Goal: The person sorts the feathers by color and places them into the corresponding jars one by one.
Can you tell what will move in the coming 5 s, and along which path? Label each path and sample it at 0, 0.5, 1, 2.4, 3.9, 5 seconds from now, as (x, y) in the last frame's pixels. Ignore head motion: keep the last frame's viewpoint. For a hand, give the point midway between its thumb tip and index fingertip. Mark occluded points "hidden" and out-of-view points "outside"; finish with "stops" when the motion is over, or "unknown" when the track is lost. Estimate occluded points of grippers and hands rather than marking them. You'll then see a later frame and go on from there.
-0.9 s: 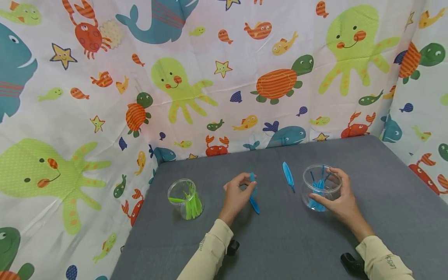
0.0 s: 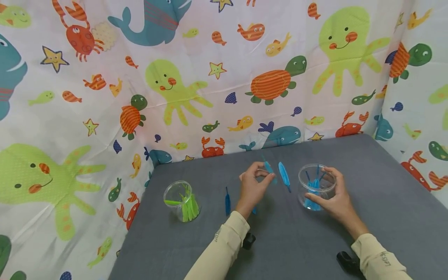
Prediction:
light blue feather: (270, 170) (289, 162) (301, 162) hidden hidden hidden
dark blue feather: (227, 203) (227, 203) (227, 203) (227, 203) (227, 197) (236, 187)
left hand: (273, 170) (291, 163) (302, 163) (261, 166) (230, 201) (239, 186)

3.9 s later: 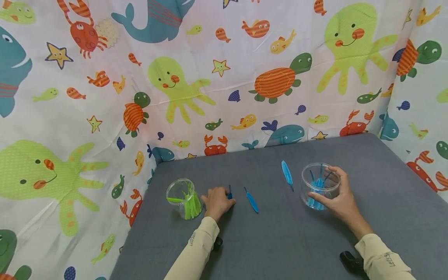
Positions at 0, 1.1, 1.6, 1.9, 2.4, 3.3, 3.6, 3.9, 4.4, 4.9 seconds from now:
dark blue feather: (230, 195) (239, 185) (253, 177) (261, 174) (277, 167) (307, 162) (312, 164) (319, 180) hidden hidden
left hand: (233, 200) (242, 185) (256, 174) (264, 170) (278, 162) (307, 158) (313, 159) (314, 160) (305, 158) (290, 156)

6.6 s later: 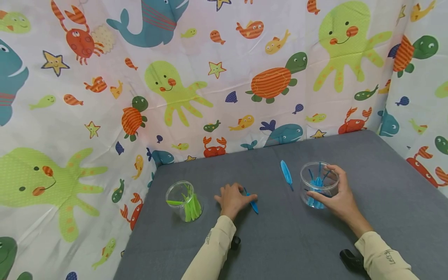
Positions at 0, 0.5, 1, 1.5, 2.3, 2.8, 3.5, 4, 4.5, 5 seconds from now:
blue feather: (252, 203) (252, 198) (258, 198) (266, 181) (278, 169) (286, 161) (303, 158) hidden hidden hidden
left hand: (251, 192) (256, 199) (258, 199) (268, 183) (281, 170) (288, 164) (307, 160) (307, 162) (290, 162) (292, 164)

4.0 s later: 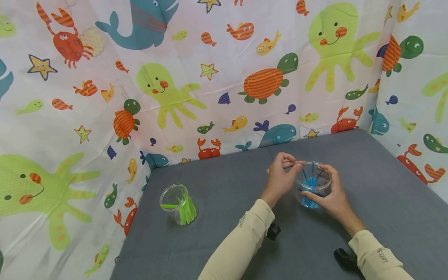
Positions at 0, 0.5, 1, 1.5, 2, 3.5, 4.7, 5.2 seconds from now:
broad bright blue feather: (281, 176) (281, 176) (281, 176) (281, 176) (280, 179) (278, 189) (276, 183) (277, 173)
left hand: (299, 162) (283, 162) (285, 164) (284, 176) (281, 179) (274, 179) (273, 187) (274, 179)

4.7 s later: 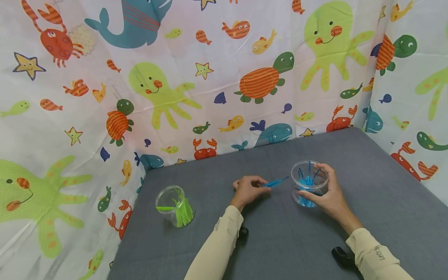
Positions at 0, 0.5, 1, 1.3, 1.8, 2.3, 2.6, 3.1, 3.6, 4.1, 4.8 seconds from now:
broad bright blue feather: (274, 183) (274, 173) (280, 163) (283, 158) (288, 155) (302, 156) (300, 154) (303, 158) (307, 179) hidden hidden
left hand: (270, 186) (271, 178) (279, 169) (283, 165) (289, 161) (301, 161) (302, 159) (304, 162) (302, 160) (293, 160) (253, 169)

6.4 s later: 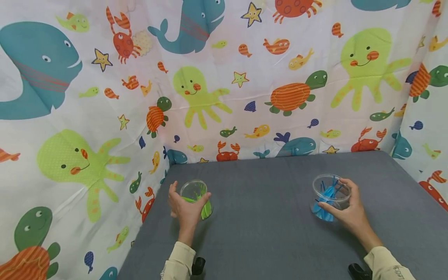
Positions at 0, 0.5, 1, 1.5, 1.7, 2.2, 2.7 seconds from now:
clear jar of blue feathers: (330, 198) (330, 198) (316, 199) (302, 198) (299, 198) stops
clear jar of green feathers: (196, 200) (199, 199) (219, 195) (235, 195) (237, 195) (238, 196) (244, 197)
left hand: (195, 186) (198, 190) (219, 186) (235, 186) (237, 186) (238, 187) (245, 187)
right hand: (331, 190) (330, 189) (317, 192) (303, 191) (300, 191) stops

